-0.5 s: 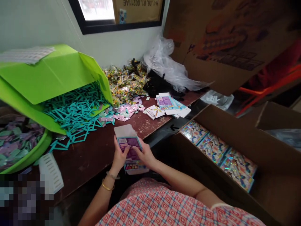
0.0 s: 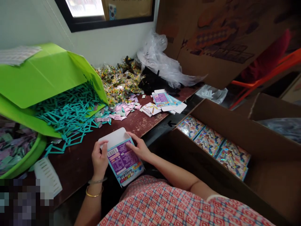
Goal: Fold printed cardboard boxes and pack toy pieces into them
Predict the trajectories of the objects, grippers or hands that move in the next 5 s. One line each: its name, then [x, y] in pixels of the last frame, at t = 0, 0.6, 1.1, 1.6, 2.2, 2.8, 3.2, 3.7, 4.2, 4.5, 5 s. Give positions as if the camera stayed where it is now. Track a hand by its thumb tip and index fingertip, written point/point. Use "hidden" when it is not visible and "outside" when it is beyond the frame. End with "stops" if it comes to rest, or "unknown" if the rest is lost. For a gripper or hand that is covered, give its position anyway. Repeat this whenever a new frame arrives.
printed blue and purple toy box: [122, 159] [123, 165] [122, 168] [125, 168] [126, 169] [125, 165] [113, 140] [113, 149] [110, 155] [100, 154] [97, 153]
left hand: [106, 143]/[108, 142] [104, 151]/[112, 150] [111, 154]/[112, 152] [109, 155]/[112, 149] [112, 159]/[115, 159] [113, 157]/[108, 154] [89, 157]/[85, 147] [128, 156]/[124, 145] [124, 159]/[123, 151] [93, 155]/[100, 154] [84, 156]/[88, 159]
right hand: [126, 144]/[124, 133] [126, 149]/[127, 140] [116, 149]/[116, 148] [121, 149]/[118, 149] [125, 154]/[121, 153] [128, 150]/[125, 143] [116, 154]/[110, 145] [127, 129]/[127, 127] [131, 139]/[130, 132] [137, 137]/[132, 138] [153, 113]/[154, 112]

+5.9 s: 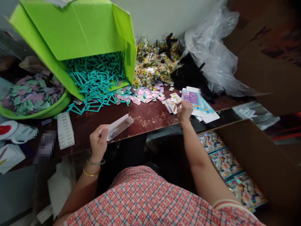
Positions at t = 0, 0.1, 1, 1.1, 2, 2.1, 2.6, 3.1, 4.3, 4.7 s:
printed blue and purple toy box: [118, 127] [118, 130] [106, 128] [103, 128] [105, 123] stops
white instruction leaflet: [175, 100] [169, 105] hidden hidden hidden hidden hidden hidden hidden hidden
clear bag of colorful toy pieces: hidden hidden hidden hidden [155, 84] [137, 106] [136, 114] [126, 113] [110, 122] [124, 138]
black perforated plastic toy piece: hidden hidden hidden hidden hidden hidden hidden [129, 123] [115, 128] [127, 137]
teal T-shaped plastic tool: hidden hidden hidden hidden hidden hidden hidden hidden [111, 125] [124, 130]
left hand: [106, 128]/[111, 130] [107, 128]/[111, 131] [98, 133]/[103, 130] [111, 134]/[112, 131] [129, 117]/[129, 114] [129, 109]/[129, 106] [134, 121]/[134, 115] [124, 116]/[125, 117] [108, 122]/[107, 120] [127, 137]/[124, 127]
right hand: [176, 106]/[176, 108] [170, 109]/[172, 111] [143, 106]/[139, 105] [150, 100]/[147, 99] [158, 82]/[155, 83] [145, 96]/[142, 96] [182, 80]/[178, 82] [136, 127]/[128, 130] [114, 128]/[117, 115] [125, 128]/[126, 121]

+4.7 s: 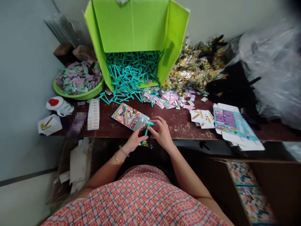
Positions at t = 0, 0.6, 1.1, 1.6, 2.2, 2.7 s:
printed blue and purple toy box: [130, 117] [130, 117] [134, 116] [140, 119] [148, 125] [143, 125]
clear bag of colorful toy pieces: [146, 136] [152, 137] [147, 117] hidden hidden hidden
black perforated plastic toy piece: [148, 136] [152, 139] [146, 119] hidden hidden hidden
teal T-shaped plastic tool: [147, 129] [157, 135] [153, 117] hidden hidden hidden
left hand: [149, 136]/[147, 125] [148, 135]/[146, 125] [130, 120]/[134, 112] [150, 124]/[153, 116] [137, 120]/[142, 115] [127, 118]/[134, 116]
right hand: [149, 126]/[151, 119] [161, 134]/[160, 130] [159, 118]/[159, 115] [153, 118]/[152, 108] [155, 116]/[154, 110] [153, 118]/[150, 111]

